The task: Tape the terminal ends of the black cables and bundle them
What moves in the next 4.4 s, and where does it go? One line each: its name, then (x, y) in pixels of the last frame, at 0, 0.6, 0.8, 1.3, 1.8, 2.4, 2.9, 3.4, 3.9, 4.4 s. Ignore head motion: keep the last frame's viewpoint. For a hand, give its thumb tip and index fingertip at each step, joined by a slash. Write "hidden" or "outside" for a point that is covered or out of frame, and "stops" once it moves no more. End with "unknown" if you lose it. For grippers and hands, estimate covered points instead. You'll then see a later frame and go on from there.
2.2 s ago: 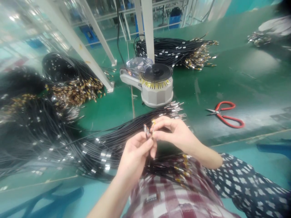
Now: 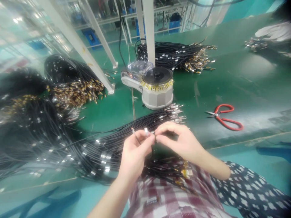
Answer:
black cable with metal terminal: (148, 133) (156, 135) (156, 135) (156, 135) (152, 133) (152, 134) (152, 134) (153, 135) (157, 137) hidden
black cable with metal terminal: (133, 131) (140, 137) (141, 139) (143, 139) (137, 136) (136, 135) (137, 132) (139, 133) (142, 133) (155, 133)
yellow tape piece: (153, 133) (156, 137) (156, 137) (156, 136) (153, 134) (154, 135) (152, 135) (153, 136) (158, 139) hidden
left hand: (157, 136)/(152, 137) (159, 140)/(156, 135) (159, 140)/(157, 136) (158, 140)/(156, 136) (152, 134)/(152, 138) (152, 134)/(151, 138) (157, 138)/(153, 141) (159, 139)/(154, 139) (162, 141)/(158, 145) (158, 136)/(163, 138)
right hand: (158, 135)/(157, 136) (158, 137)/(161, 140) (158, 136)/(162, 140) (157, 136)/(161, 139) (160, 132)/(158, 135) (157, 133)/(159, 138) (156, 134)/(157, 139) (155, 134)/(157, 138) (157, 136)/(158, 139) (153, 126)/(156, 132)

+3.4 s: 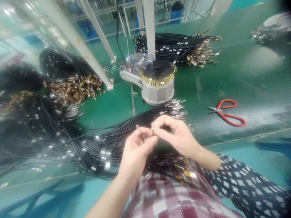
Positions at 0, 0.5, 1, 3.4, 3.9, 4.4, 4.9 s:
black cable with metal terminal: (138, 129) (141, 129) (155, 129) (145, 126) (143, 129) (149, 131) (152, 132)
yellow tape piece: (153, 132) (158, 135) hidden hidden hidden hidden hidden
yellow tape piece: hidden hidden hidden (163, 77) (153, 128) (159, 125) (155, 129)
left hand: (159, 135)/(153, 135) (162, 137)/(158, 141) (158, 131)/(163, 134) (148, 125)/(150, 128) (151, 130)/(148, 134) (154, 134)/(151, 125) (157, 137)/(155, 127)
right hand: (155, 130)/(157, 134) (157, 132)/(157, 135) (152, 122)/(156, 128) (166, 79)/(162, 79) (164, 129)/(154, 130) (160, 130)/(161, 134) (156, 134)/(158, 137)

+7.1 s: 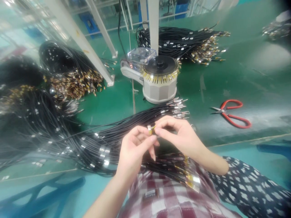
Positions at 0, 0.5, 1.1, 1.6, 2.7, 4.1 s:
black cable with metal terminal: (151, 130) (153, 130) (156, 136) hidden hidden hidden
yellow tape piece: hidden hidden (154, 126) (179, 109) (161, 121) (164, 128)
left hand: (156, 135)/(150, 136) (158, 134)/(156, 136) (160, 138)/(158, 142) (163, 143)/(166, 145) (157, 143)/(158, 135) (162, 139)/(161, 136)
right hand: (156, 130)/(158, 134) (156, 131)/(159, 136) (155, 136)/(157, 136) (180, 118)/(178, 118) (166, 130)/(164, 133) (165, 133)/(165, 138)

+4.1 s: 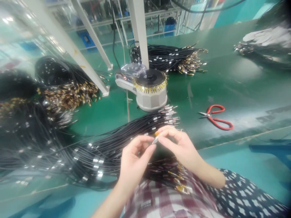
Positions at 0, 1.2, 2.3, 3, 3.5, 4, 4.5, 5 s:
red-handled scissors: (216, 117) (219, 119) (183, 150) (185, 153) (185, 154) (185, 156) (184, 160) (182, 154)
black cable with metal terminal: (155, 140) (157, 145) (163, 153) (159, 159) (159, 161) (159, 162) (160, 164) (141, 148)
yellow tape piece: (156, 134) hidden (176, 133) (176, 134) (177, 134) hidden hidden hidden
left hand: (155, 144)/(155, 141) (158, 147)/(156, 146) (159, 154)/(163, 156) (154, 160)/(159, 159) (155, 162)/(159, 162) (154, 164)/(160, 163) (155, 165)/(161, 166) (148, 147)/(148, 146)
right hand: (158, 139)/(158, 143) (217, 122)/(218, 122) (180, 163)/(181, 150) (183, 149)/(182, 144) (183, 153)/(186, 149) (183, 156)/(184, 149) (182, 163)/(189, 159) (182, 152)/(180, 148)

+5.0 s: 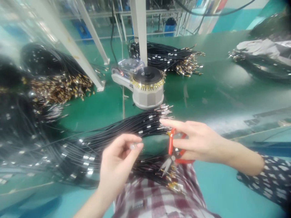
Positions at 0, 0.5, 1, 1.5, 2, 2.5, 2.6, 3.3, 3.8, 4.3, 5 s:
red-handled scissors: (175, 152) (169, 168) (168, 169) (166, 168) (170, 172) (206, 110) (210, 110) stops
black cable with metal terminal: (134, 147) (146, 156) (146, 157) (147, 156) (144, 154) (131, 145) (130, 145) (123, 150) (137, 137) (126, 143) (129, 140)
yellow tape piece: hidden (156, 153) (154, 154) (152, 153) (148, 148) (143, 143) (144, 144) (150, 155) (153, 138) (142, 139) (130, 143)
left hand: (141, 146)/(141, 144) (149, 153)/(154, 145) (152, 156)/(154, 152) (151, 154)/(153, 151) (143, 151)/(149, 154) (145, 145)/(142, 148) (144, 146)/(143, 148) (143, 165)/(150, 157) (138, 143)/(138, 144) (132, 148)/(129, 150) (136, 149)/(132, 138)
right hand: (174, 151)/(172, 147) (162, 178)/(164, 173) (160, 181)/(162, 174) (168, 211)/(160, 174) (170, 187)/(171, 174) (204, 112)/(202, 111) (188, 120)/(186, 121) (149, 153)/(156, 160) (151, 140)/(156, 143) (139, 140)/(144, 143) (131, 144)/(136, 147)

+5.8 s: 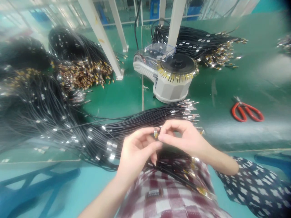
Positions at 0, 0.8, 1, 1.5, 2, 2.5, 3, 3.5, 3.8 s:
left hand: (163, 142)/(157, 132) (164, 143)/(159, 132) (163, 142)/(158, 132) (164, 143)/(160, 133) (164, 143)/(159, 133) (164, 143)/(159, 133) (165, 143)/(160, 133) (159, 136)/(161, 134) (160, 136)/(158, 131)

